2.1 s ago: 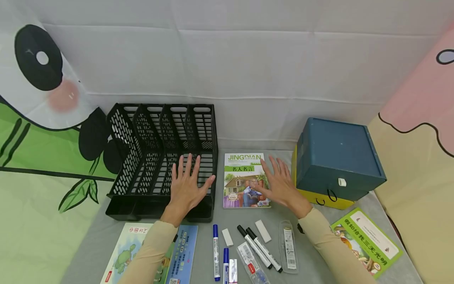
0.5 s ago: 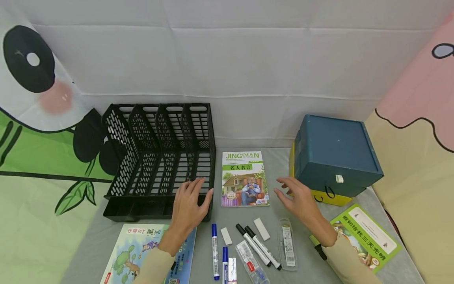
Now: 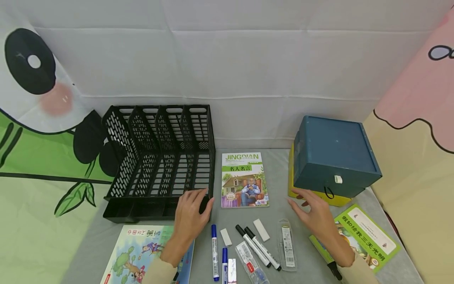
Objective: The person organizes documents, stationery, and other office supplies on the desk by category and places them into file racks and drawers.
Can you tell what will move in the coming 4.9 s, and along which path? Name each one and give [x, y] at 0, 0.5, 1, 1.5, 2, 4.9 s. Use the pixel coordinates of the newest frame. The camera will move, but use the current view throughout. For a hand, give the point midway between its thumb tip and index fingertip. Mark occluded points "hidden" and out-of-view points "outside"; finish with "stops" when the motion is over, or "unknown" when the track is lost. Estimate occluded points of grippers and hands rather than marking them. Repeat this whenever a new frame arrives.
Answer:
green illustrated storybook: [360, 243] [360, 243] [360, 243] [360, 243] [360, 243] [373, 244]
right hand: [283, 197] [302, 206] [318, 215] [336, 226] [362, 243] [375, 283]

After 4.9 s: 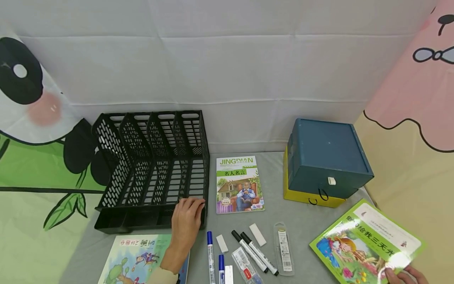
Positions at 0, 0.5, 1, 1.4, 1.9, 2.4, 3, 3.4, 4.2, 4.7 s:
green illustrated storybook: [366, 247] [366, 240] [365, 234] [350, 222] [323, 207] [296, 196] [270, 187] [255, 186] [238, 188] [234, 185]
left hand: [198, 203] [198, 203] [198, 203] [198, 203] [198, 203] [198, 203] [199, 202] [202, 198] [208, 194] [203, 194]

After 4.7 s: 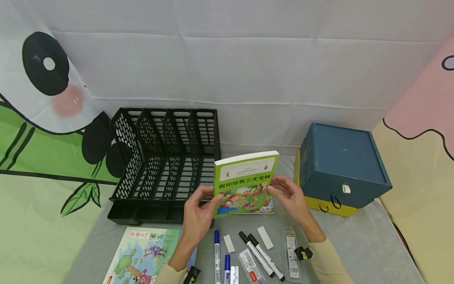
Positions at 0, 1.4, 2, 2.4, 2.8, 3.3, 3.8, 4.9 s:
green illustrated storybook: [245, 185] [189, 155] [181, 156] [178, 159] [186, 155] [191, 150] [196, 147] [199, 150]
left hand: [215, 192] [175, 178] [167, 179] [166, 180] [173, 174] [179, 164] [186, 161] [190, 167]

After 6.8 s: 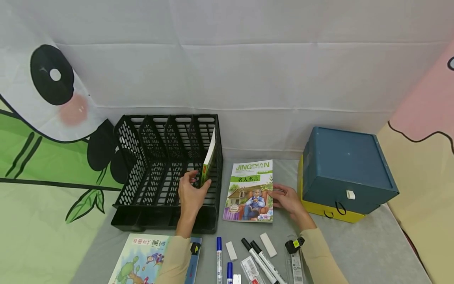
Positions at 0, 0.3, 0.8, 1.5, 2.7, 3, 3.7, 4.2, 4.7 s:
white and green JINGDIAN book: [250, 191] [251, 191] [255, 190] [259, 192] [250, 191] [249, 188] [217, 172] [194, 167] [189, 168]
left hand: [197, 176] [197, 177] [200, 183] [214, 195] [217, 201] [213, 198] [189, 191] [173, 191] [169, 190]
right hand: [263, 188] [265, 188] [270, 188] [278, 195] [275, 194] [271, 191] [263, 198] [254, 197] [234, 193]

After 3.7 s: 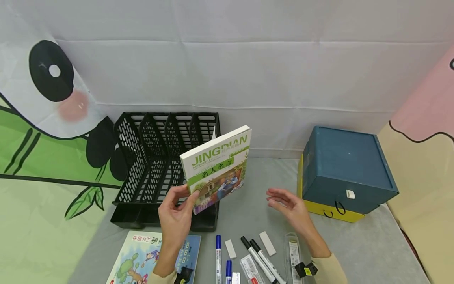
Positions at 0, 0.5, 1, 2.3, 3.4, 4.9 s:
white and green JINGDIAN book: [217, 170] [194, 165] [189, 166] [189, 158] [198, 150] [199, 152]
left hand: [189, 189] [173, 188] [169, 187] [176, 177] [189, 169] [192, 175]
right hand: [263, 196] [254, 195] [234, 191] [212, 188] stops

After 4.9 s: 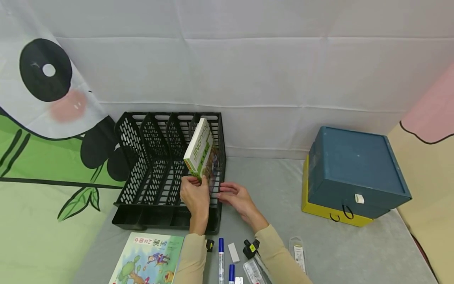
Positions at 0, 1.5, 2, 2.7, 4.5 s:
left hand: [195, 177] [188, 186] [181, 199] [162, 229] unknown

